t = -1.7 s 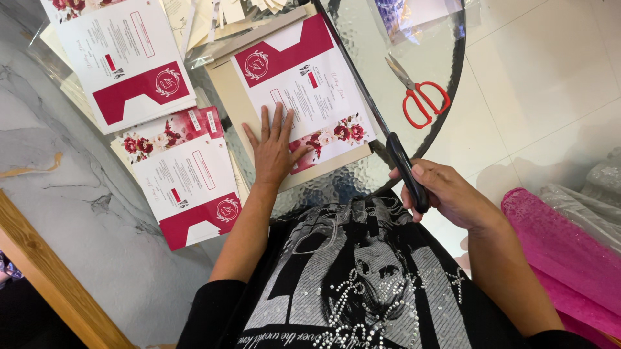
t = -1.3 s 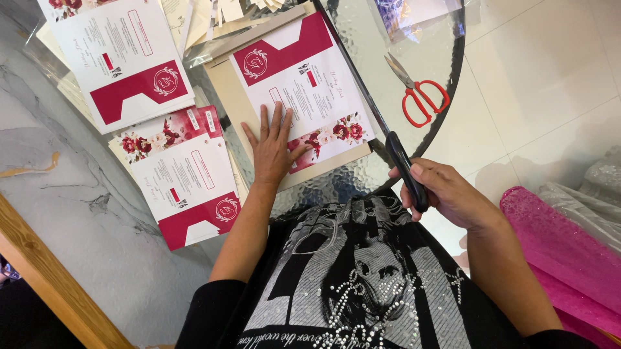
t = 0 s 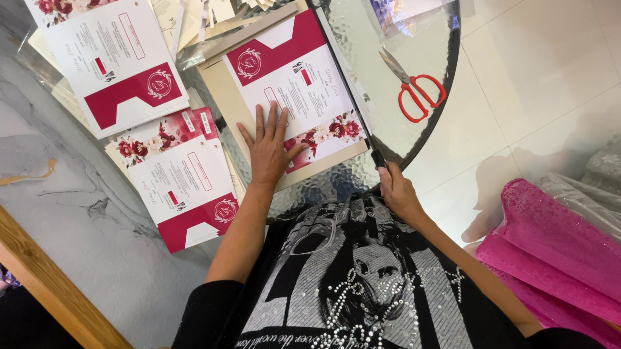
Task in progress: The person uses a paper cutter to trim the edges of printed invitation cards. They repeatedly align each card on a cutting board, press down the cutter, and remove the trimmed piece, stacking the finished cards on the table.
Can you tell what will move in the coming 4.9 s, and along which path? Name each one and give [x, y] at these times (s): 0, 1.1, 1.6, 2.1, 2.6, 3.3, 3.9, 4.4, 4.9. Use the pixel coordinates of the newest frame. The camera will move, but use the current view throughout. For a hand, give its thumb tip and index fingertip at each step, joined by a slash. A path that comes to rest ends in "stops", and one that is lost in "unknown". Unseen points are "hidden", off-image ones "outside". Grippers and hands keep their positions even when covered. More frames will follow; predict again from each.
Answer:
red and white floral invitation card: [294, 92] [299, 116] [295, 114] [291, 112] [298, 104] [301, 94] stops
black-handled paper cutter blade arm: [357, 111] [373, 109] [376, 110] [377, 110] [379, 109] [378, 111] [377, 111] [373, 116] [375, 119]
left hand: [308, 143]/[287, 108] [307, 140]/[296, 118] [297, 139]/[290, 119] [298, 141]/[289, 117] [310, 135]/[295, 99] [312, 127]/[297, 91] [312, 126]/[297, 91] [312, 130]/[295, 92] [312, 149]/[290, 114]
right hand: [382, 168]/[378, 170] [414, 151]/[389, 158] [412, 153]/[389, 157] [415, 152]/[389, 157] [423, 148]/[389, 157] [416, 157]/[388, 159] [415, 159]/[388, 160] [408, 166]/[388, 170] [409, 165]/[390, 167]

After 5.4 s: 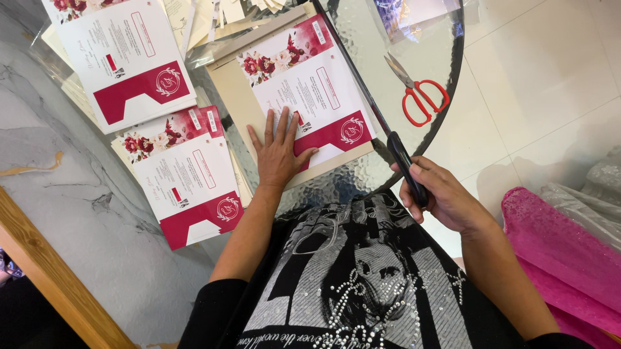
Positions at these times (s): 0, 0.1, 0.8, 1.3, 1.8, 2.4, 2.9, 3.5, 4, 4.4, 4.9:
red and white floral invitation card: [305, 94] [305, 94] [307, 95] [307, 91] [306, 94] [299, 101] [292, 115] stops
black-handled paper cutter blade arm: [381, 120] [381, 120] [382, 120] [373, 113] [359, 105] [357, 114] [354, 108] stops
bunch of white paper strips: hidden hidden hidden hidden [356, 76] [356, 76] [350, 66] [364, 62] [364, 62] [357, 70] [372, 73]
left hand: [318, 149]/[298, 113] [318, 149]/[299, 113] [319, 149]/[300, 113] [319, 149]/[299, 114] [318, 149]/[299, 114] [311, 155]/[292, 120] [304, 166]/[283, 130] unknown
right hand: [411, 165]/[393, 167] [412, 165]/[393, 168] [410, 166]/[394, 169] [396, 158]/[388, 167] [384, 163]/[379, 171] [376, 163]/[383, 171] [361, 111]/[374, 94] [373, 114]/[381, 106] [376, 114]/[381, 106] [375, 116]/[380, 106] [382, 114]/[388, 105]

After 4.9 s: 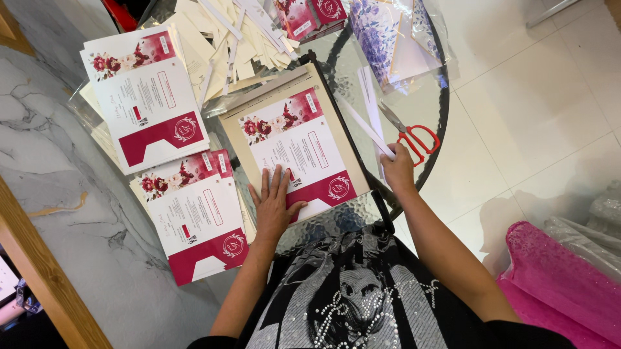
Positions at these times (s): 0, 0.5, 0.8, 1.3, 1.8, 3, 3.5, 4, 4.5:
red and white floral invitation card: [297, 155] [297, 154] [297, 156] [298, 156] [298, 156] [296, 159] [302, 162] [265, 186] [197, 242]
bunch of white paper strips: [371, 118] [375, 109] [289, 25] [243, 31] stops
single white paper strip: hidden hidden [370, 134] [370, 134] [370, 112] outside hidden hidden hidden
left hand: [308, 203]/[289, 170] [309, 202]/[289, 170] [308, 203]/[290, 170] [309, 204]/[290, 171] [308, 203]/[289, 171] [306, 203]/[286, 171] [321, 221]/[325, 191] [262, 228]/[276, 211] [204, 295]/[217, 272]
right hand: [381, 155]/[387, 147] [390, 148]/[387, 136] [324, 72]/[317, 55] [361, 117]/[364, 103] [381, 157]/[386, 154] [302, 26]/[288, 15] [356, 136]/[350, 114] [376, 183]/[378, 173] [370, 189]/[376, 177]

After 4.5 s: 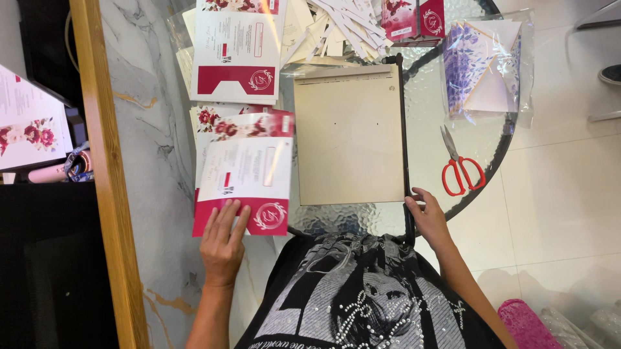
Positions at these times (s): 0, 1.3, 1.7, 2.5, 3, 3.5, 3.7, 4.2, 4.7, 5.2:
red and white floral invitation card: [245, 173] [239, 158] stops
red and white floral invitation card: [239, 42] [235, 41] [236, 38] [353, 126] [352, 134] [352, 135] [350, 143] [351, 137] [348, 131] [349, 130]
black-handled paper cutter blade arm: [406, 155] [403, 151] [403, 150] [407, 162] [406, 164] [439, 156] [444, 153] [430, 160] stops
left hand: [232, 223]/[251, 207] [281, 83]/[257, 56] [273, 78]/[253, 59] [326, 182]/[321, 175] [370, 178]/[374, 153] [370, 180]/[374, 156] [369, 185]/[371, 163] [376, 162]/[374, 132] [373, 157]/[373, 127] [373, 157]/[373, 127]
right hand: [406, 197]/[414, 190] [392, 219]/[405, 220] [391, 217]/[398, 221] [393, 213]/[399, 220] [400, 210]/[400, 223] [465, 200]/[434, 208] [471, 192]/[437, 203] [443, 209]/[422, 212] [441, 203]/[421, 208] [438, 205]/[418, 209]

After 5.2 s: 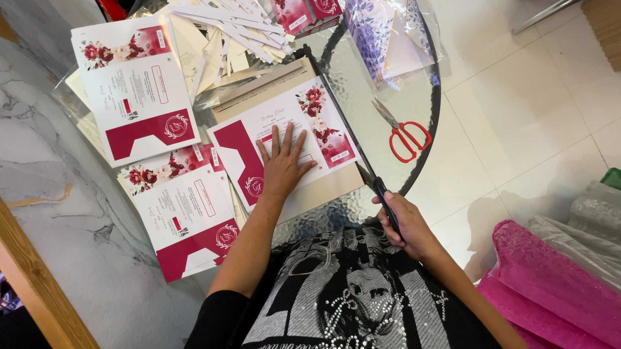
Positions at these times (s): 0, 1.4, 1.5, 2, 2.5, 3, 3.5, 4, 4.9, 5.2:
right hand: [387, 192]/[372, 200] [383, 195]/[370, 203] [383, 196]/[370, 204] [378, 197]/[367, 206] [377, 198]/[368, 207] [370, 195]/[362, 204] [378, 196]/[368, 207] [375, 196]/[366, 208] [392, 189]/[374, 213] [373, 167]/[371, 167]

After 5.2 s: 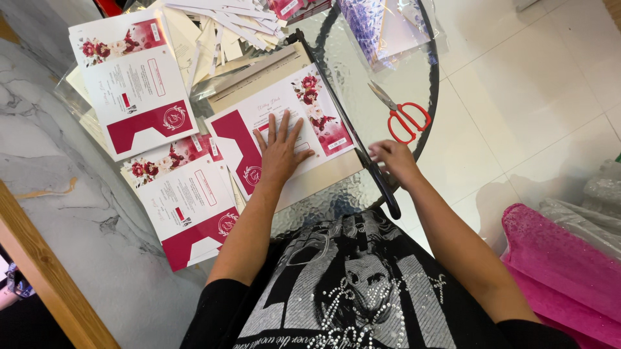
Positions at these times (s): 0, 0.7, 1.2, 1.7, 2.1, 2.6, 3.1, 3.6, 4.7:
red and white floral invitation card: [279, 132] [280, 132] [277, 133] [280, 135] [285, 144] [288, 140] [292, 143] [199, 104] [286, 146]
short white paper strips: hidden [344, 102] [352, 106] [369, 25] outside hidden hidden hidden hidden
left hand: [314, 150]/[302, 119] [318, 153]/[303, 121] [318, 154]/[302, 122] [319, 154]/[302, 122] [322, 161]/[304, 127] [268, 144]/[249, 101] [248, 139]/[236, 97] [176, 182]/[126, 153] [321, 151]/[310, 122]
right hand: [373, 146]/[372, 147] [355, 144]/[357, 142] [364, 149]/[364, 145] [387, 77]/[384, 66] [274, 14]/outside [376, 121]/[382, 95] [404, 175]/[394, 175] [381, 183]/[376, 188] [385, 171]/[378, 187]

